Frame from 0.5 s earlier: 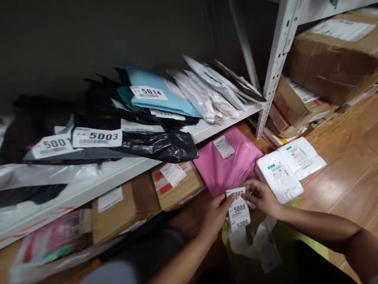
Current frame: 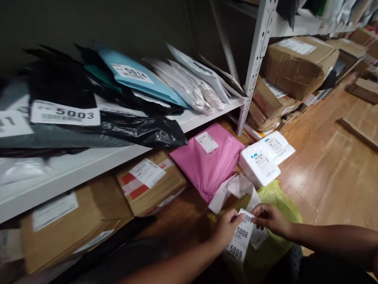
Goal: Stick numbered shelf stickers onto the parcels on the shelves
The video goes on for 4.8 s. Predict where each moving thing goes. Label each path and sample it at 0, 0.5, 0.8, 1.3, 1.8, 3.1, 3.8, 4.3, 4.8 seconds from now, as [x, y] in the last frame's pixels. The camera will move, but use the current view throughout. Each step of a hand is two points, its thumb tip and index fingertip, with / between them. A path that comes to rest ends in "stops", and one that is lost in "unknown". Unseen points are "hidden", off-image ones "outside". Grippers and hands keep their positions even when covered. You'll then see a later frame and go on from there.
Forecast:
strip of numbered stickers on backing paper: [240, 235] [221, 234] [216, 226] [213, 222] [218, 212] [224, 211] [254, 200] [257, 197] [257, 193]
sticker numbered 5009: [236, 252] [219, 241] [214, 230] [211, 224] [216, 215] [221, 220] [254, 202] [257, 197] [258, 188]
left hand: [245, 213]/[237, 223] [232, 214]/[226, 224] [222, 213]/[219, 218] [217, 204]/[214, 216] [220, 197]/[218, 208] [225, 204]/[225, 216] [259, 184]/[253, 193] [258, 180]/[254, 188] [260, 183]/[256, 185]
right hand: [251, 221]/[252, 219] [226, 209]/[230, 208] [222, 201]/[228, 200] [222, 194]/[224, 194] [225, 183]/[226, 184] [240, 145]/[239, 144] [257, 189]/[256, 190] [259, 180]/[258, 183] [261, 174]/[260, 177]

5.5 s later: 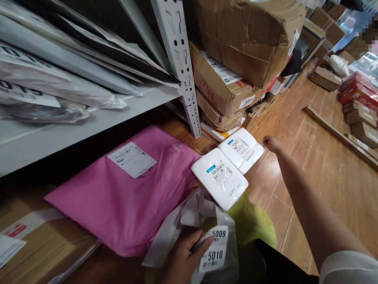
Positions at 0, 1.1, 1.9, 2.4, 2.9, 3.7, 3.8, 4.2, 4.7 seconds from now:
strip of numbered stickers on backing paper: hidden [217, 250] [214, 262] [215, 252] [212, 260] [205, 268] [207, 263] [216, 262] [215, 264]
sticker numbered 5009: hidden [220, 228] [219, 247] [241, 221] [246, 203] [247, 198] [247, 195] [246, 194] [250, 195]
right hand: [265, 144]/[265, 144] [224, 224]/[226, 218] [222, 249]/[227, 244] [242, 222]/[245, 213] [248, 204]/[252, 201] [247, 199]/[251, 199] [250, 197]/[253, 198] [242, 196]/[245, 194] [252, 200]/[256, 201]

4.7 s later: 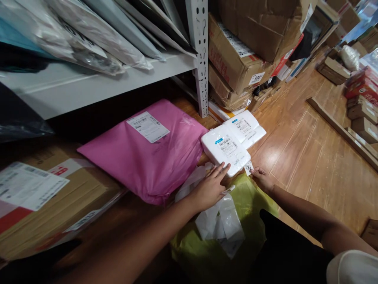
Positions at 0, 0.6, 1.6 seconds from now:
strip of numbered stickers on backing paper: [217, 213] [219, 215] [236, 168]
left hand: [226, 192]/[222, 196] [227, 192]/[222, 195] [242, 147]/[236, 154]
right hand: [250, 171]/[254, 174] [239, 172]/[244, 170] [255, 156]/[256, 150]

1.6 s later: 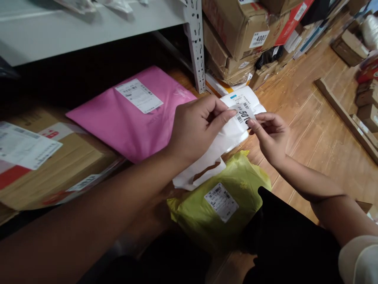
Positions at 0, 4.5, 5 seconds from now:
strip of numbered stickers on backing paper: [227, 136] [178, 186] [178, 186]
pink mailer parcel: [135, 113] [99, 136] [224, 157]
white foam box: [233, 133] [233, 133] [224, 139]
left hand: [234, 111]/[227, 120] outside [200, 158]/[216, 123]

